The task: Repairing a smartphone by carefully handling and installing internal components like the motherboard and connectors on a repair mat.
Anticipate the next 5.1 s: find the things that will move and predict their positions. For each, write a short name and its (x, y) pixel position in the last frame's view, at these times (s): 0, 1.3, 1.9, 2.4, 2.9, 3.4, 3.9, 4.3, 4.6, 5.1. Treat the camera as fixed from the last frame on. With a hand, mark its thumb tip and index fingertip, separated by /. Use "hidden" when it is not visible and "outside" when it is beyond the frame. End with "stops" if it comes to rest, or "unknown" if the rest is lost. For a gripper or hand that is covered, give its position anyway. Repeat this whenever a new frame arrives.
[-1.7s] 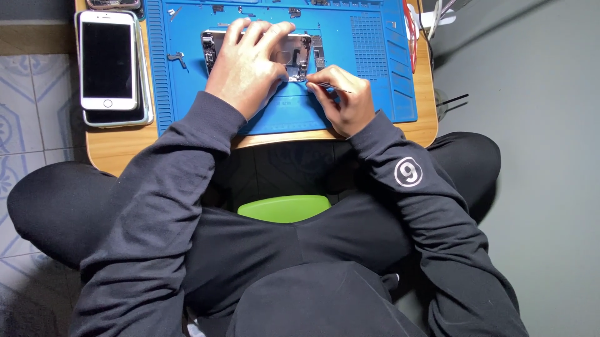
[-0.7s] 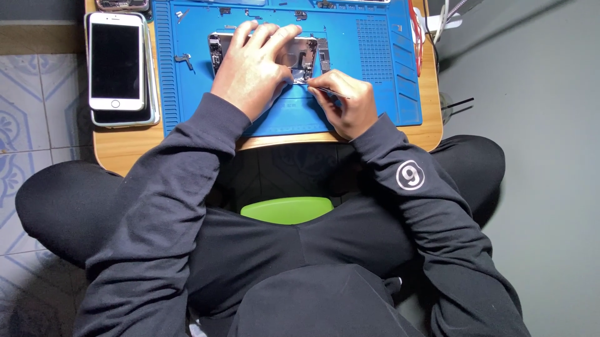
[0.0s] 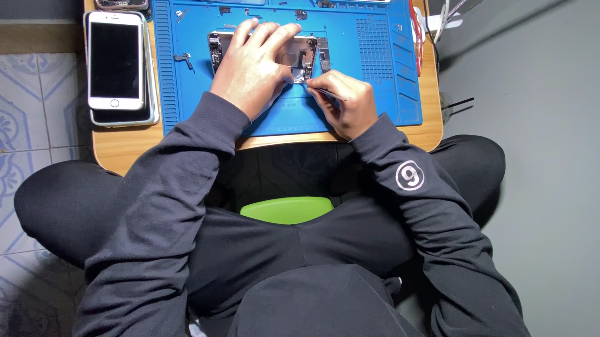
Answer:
metal tweezers: (326, 92) (327, 90) (328, 90) (331, 89) (392, 43) (396, 32) (387, 38) stops
left hand: (288, 70)/(287, 76) (285, 66)/(284, 74) (286, 57)/(283, 69) (285, 56)/(282, 67) (287, 57)/(283, 71) (287, 56)/(282, 71) (287, 54)/(282, 68) (286, 54)/(282, 69) (285, 56)/(282, 70) (285, 60)/(281, 71)
right hand: (309, 88)/(308, 86) (310, 88)/(310, 87) (310, 88)/(310, 86) (313, 86)/(314, 85) (378, 31)/(380, 14) (393, 28)/(393, 16) (386, 36)/(390, 18) (389, 37)/(390, 20) (391, 38)/(391, 20) outside

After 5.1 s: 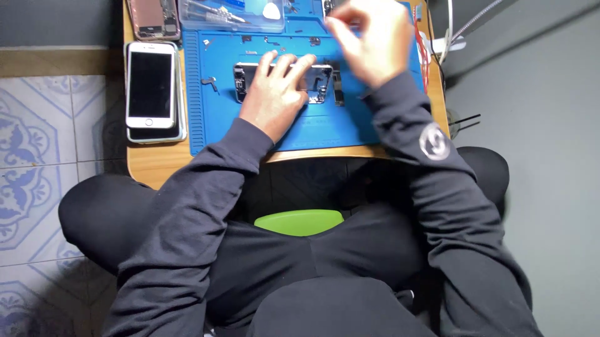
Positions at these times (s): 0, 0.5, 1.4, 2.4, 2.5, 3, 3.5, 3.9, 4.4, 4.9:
blue plastic pry tool: (228, 4) (268, 34) (338, 87) (329, 85) (329, 85) (329, 85) (332, 84) stops
left hand: (302, 82)/(298, 92) (298, 89)/(309, 74) (305, 91)/(301, 96) (305, 90)/(300, 96) (304, 91)/(300, 95) (304, 89)/(301, 96) (313, 109)/(301, 96) (311, 103)/(301, 98) stops
right hand: (326, 18)/(331, 24) outside (335, 89)/(344, 85) (318, 93)/(338, 76) (317, 92)/(337, 77) (317, 92)/(337, 77) (319, 92)/(343, 76) stops

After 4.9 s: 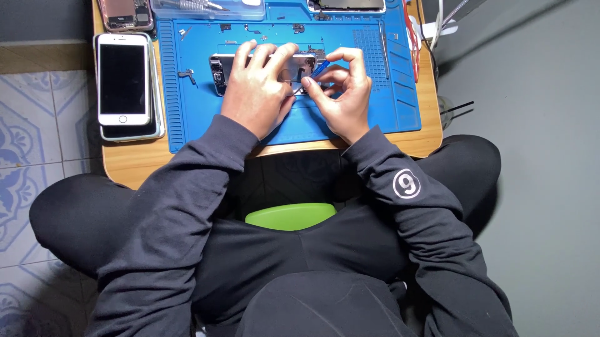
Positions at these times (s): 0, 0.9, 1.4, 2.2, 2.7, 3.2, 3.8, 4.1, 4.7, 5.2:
blue plastic pry tool: (318, 71) (314, 72) (313, 73) (310, 73) (310, 60) (306, 54) hidden hidden hidden hidden
left hand: (296, 91)/(285, 84) (287, 83)/(281, 85) (288, 78)/(284, 83) (294, 79)/(289, 79) (287, 72)/(287, 80) (286, 77)/(287, 78) stops
right hand: (304, 79)/(329, 62) (303, 80)/(324, 65) (302, 80)/(322, 66) (299, 79)/(318, 64) (300, 60)/(308, 58) (294, 51)/(302, 51) stops

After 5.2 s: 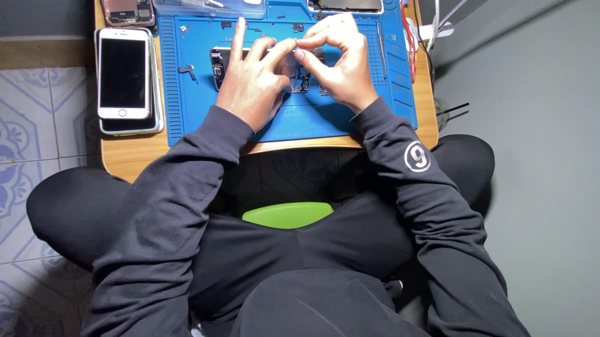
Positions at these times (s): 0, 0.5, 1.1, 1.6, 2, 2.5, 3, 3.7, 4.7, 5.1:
right hand: (295, 49)/(300, 48) (296, 50)/(297, 46) (293, 51)/(295, 47) (293, 54)/(298, 51) (295, 60)/(297, 52) (301, 63)/(302, 53) (300, 63)/(301, 54) (294, 61)/(300, 55) (297, 59)/(305, 60) (294, 58)/(305, 59)

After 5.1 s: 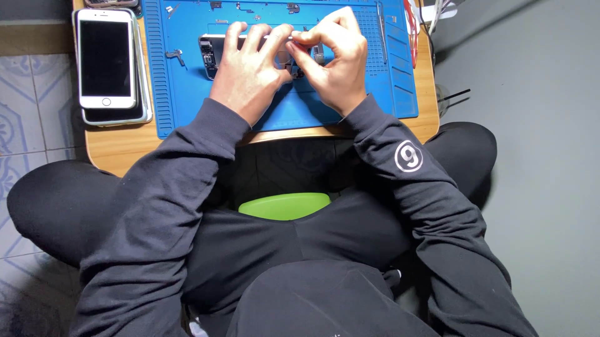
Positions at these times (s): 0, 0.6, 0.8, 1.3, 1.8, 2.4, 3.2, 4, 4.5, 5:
left hand: (287, 61)/(287, 65) (286, 64)/(284, 72) (283, 65)/(281, 71) (282, 65)/(282, 70) (286, 60)/(287, 63) (284, 64)/(281, 69) (279, 64)/(271, 72) (281, 83)/(275, 77) (271, 89)/(272, 83) (272, 93)/(272, 86)
right hand: (289, 40)/(300, 42) (289, 41)/(301, 42) (288, 42)/(299, 43) (289, 38)/(299, 39) (292, 43)/(299, 45) (292, 40)/(307, 46) outside outside (295, 81)/(297, 76) (286, 85)/(292, 82)

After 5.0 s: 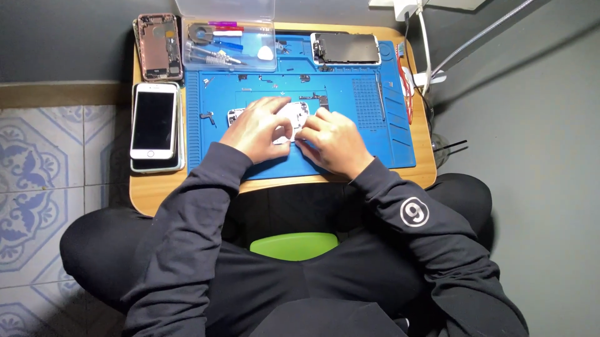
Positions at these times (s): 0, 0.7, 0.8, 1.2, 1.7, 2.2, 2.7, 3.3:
blue plastic pry tool: (228, 45) (228, 45) (228, 45) (228, 45) (228, 45) (228, 45) (268, 49) (320, 55)
left hand: (285, 144)/(285, 139) (289, 143)/(292, 137) (289, 141)/(292, 139) (289, 140)/(293, 137) (290, 142)/(292, 138) (294, 139)/(290, 137) (286, 129)/(285, 136) (291, 144)/(287, 137)
right hand: (296, 139)/(301, 136) (311, 140)/(310, 136) (311, 140)/(309, 136) (309, 140)/(308, 140) (313, 139)/(312, 137) (318, 79)/(318, 81) (234, 41)/(245, 43) (309, 59)/(314, 54)

